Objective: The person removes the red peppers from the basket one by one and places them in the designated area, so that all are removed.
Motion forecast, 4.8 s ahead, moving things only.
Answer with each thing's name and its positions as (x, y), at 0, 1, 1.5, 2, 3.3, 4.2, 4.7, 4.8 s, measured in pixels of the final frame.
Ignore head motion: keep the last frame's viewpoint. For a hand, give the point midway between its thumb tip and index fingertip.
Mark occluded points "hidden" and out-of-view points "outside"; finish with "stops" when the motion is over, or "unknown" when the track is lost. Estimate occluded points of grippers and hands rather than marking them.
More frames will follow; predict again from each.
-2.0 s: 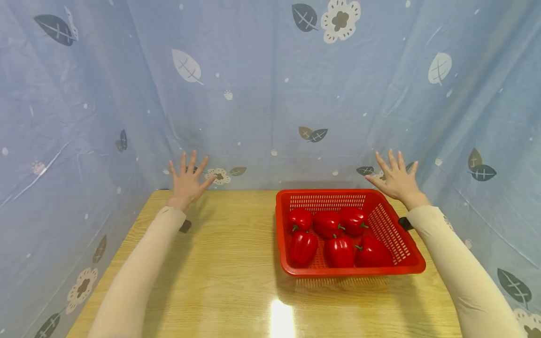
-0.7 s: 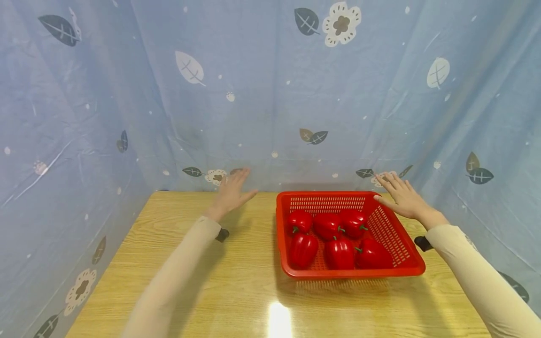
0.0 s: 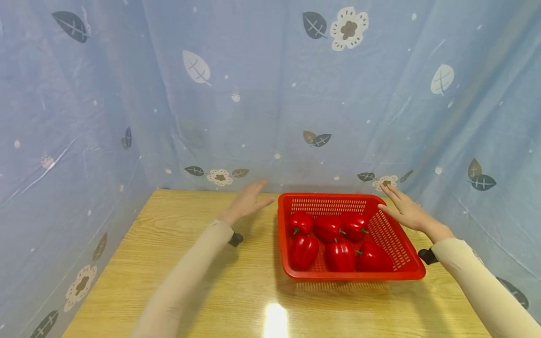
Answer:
left hand: (273, 189) (297, 200) (301, 203) (304, 207) (310, 217) (308, 222) stops
right hand: (384, 197) (388, 205) (387, 207) (385, 211) (385, 211) (388, 214) stops

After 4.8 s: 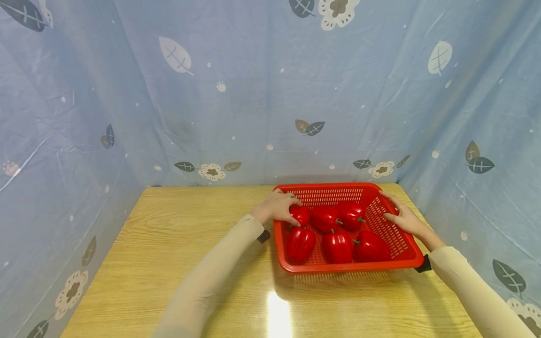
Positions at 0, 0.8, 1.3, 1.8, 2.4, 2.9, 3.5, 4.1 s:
red bell pepper: (299, 215) (301, 216) (300, 216) (301, 216) (299, 214) (300, 210) (297, 204) (292, 202)
left hand: (303, 216) (304, 218) (304, 216) (304, 215) (302, 211) (302, 206) (297, 203) (291, 200)

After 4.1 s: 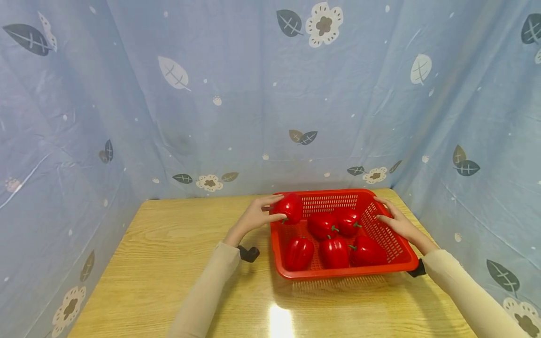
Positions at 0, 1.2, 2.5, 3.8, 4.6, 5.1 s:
red bell pepper: (287, 208) (267, 204) (246, 213) (217, 222) (198, 224) (185, 226)
left hand: (287, 207) (262, 204) (241, 213) (214, 222) (194, 225) (183, 225)

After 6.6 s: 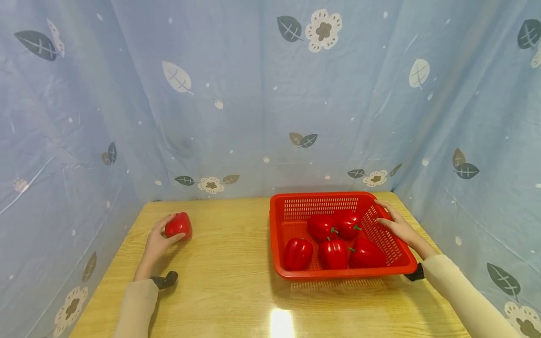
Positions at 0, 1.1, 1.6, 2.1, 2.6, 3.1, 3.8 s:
left hand: (178, 225) (180, 219) (187, 214) (192, 211) (199, 209) (212, 207) (229, 206)

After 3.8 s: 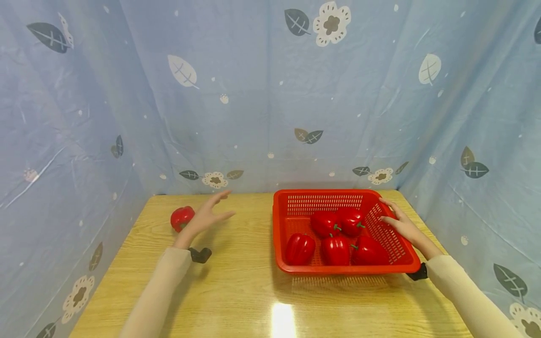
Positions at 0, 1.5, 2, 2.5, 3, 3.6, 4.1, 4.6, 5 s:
left hand: (233, 202) (257, 204) (269, 207) (281, 212) (293, 218) (300, 227) (307, 233) (310, 238) (310, 240)

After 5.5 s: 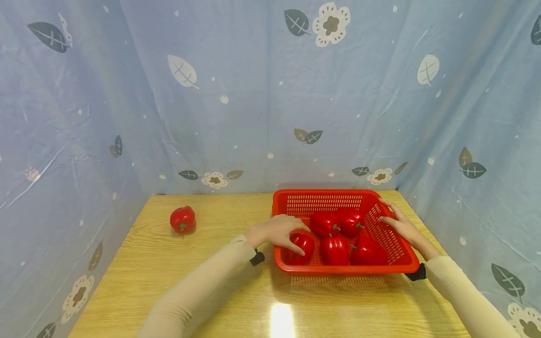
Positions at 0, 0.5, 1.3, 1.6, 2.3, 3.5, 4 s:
red bell pepper: (299, 248) (300, 247) (302, 248) (304, 247) (304, 246) (307, 238) (306, 233)
left hand: (309, 246) (306, 248) (305, 248) (305, 247) (305, 246) (305, 236) (303, 231)

